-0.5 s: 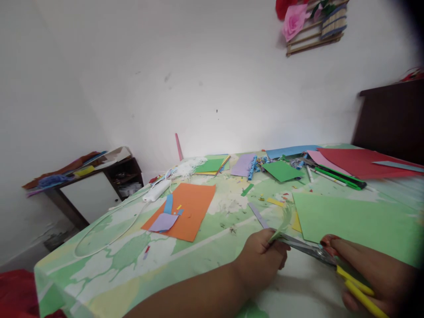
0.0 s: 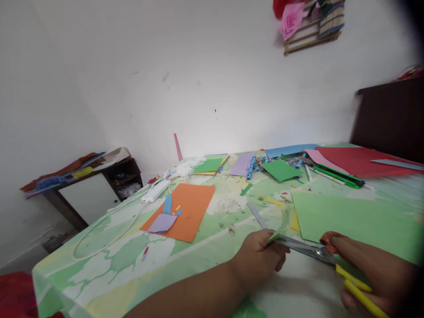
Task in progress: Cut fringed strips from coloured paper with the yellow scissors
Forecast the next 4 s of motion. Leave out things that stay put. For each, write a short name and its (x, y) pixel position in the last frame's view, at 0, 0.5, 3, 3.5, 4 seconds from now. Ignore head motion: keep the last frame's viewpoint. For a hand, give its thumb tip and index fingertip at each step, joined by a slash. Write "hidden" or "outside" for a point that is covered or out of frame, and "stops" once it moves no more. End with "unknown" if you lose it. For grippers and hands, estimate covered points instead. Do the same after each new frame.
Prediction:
left hand: (290, 244)/(281, 256) (297, 247)/(283, 258) (281, 254)/(283, 257) (284, 253)/(282, 257) (290, 251)/(285, 259)

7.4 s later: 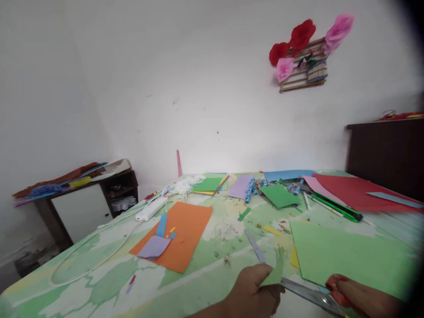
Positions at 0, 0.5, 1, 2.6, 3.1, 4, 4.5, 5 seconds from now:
light green fringed paper strip: (276, 269) (280, 263) (280, 266) (271, 259) (280, 266) (284, 261) (282, 265) (282, 260)
left hand: (280, 288)/(274, 293) (280, 288)/(279, 295) (285, 288)/(280, 298) (282, 274)/(276, 289) (281, 288)/(274, 301) (284, 292)/(278, 305) (294, 298)/(283, 308) (295, 286)/(288, 302)

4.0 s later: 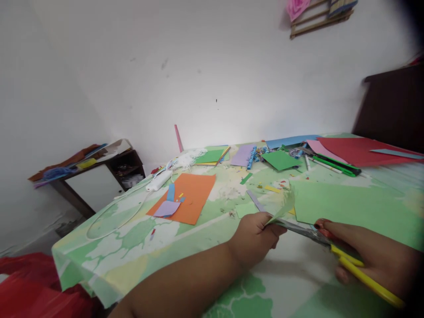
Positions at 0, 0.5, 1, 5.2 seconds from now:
left hand: (282, 229)/(276, 238) (291, 232)/(280, 240) (292, 223)/(285, 235) (287, 233)/(281, 239)
right hand: (328, 265)/(311, 240) (332, 267)/(325, 252) (336, 268)/(325, 254) (327, 266)/(310, 239)

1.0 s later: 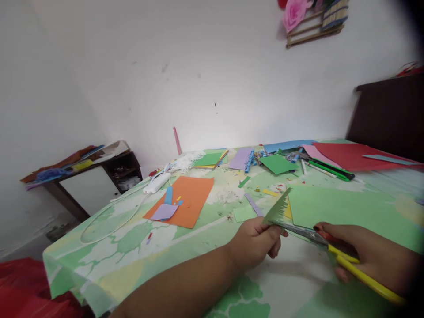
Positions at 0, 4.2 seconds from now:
left hand: (288, 226)/(282, 239) (284, 236)/(278, 243)
right hand: (331, 271)/(321, 258) (324, 269)/(307, 243)

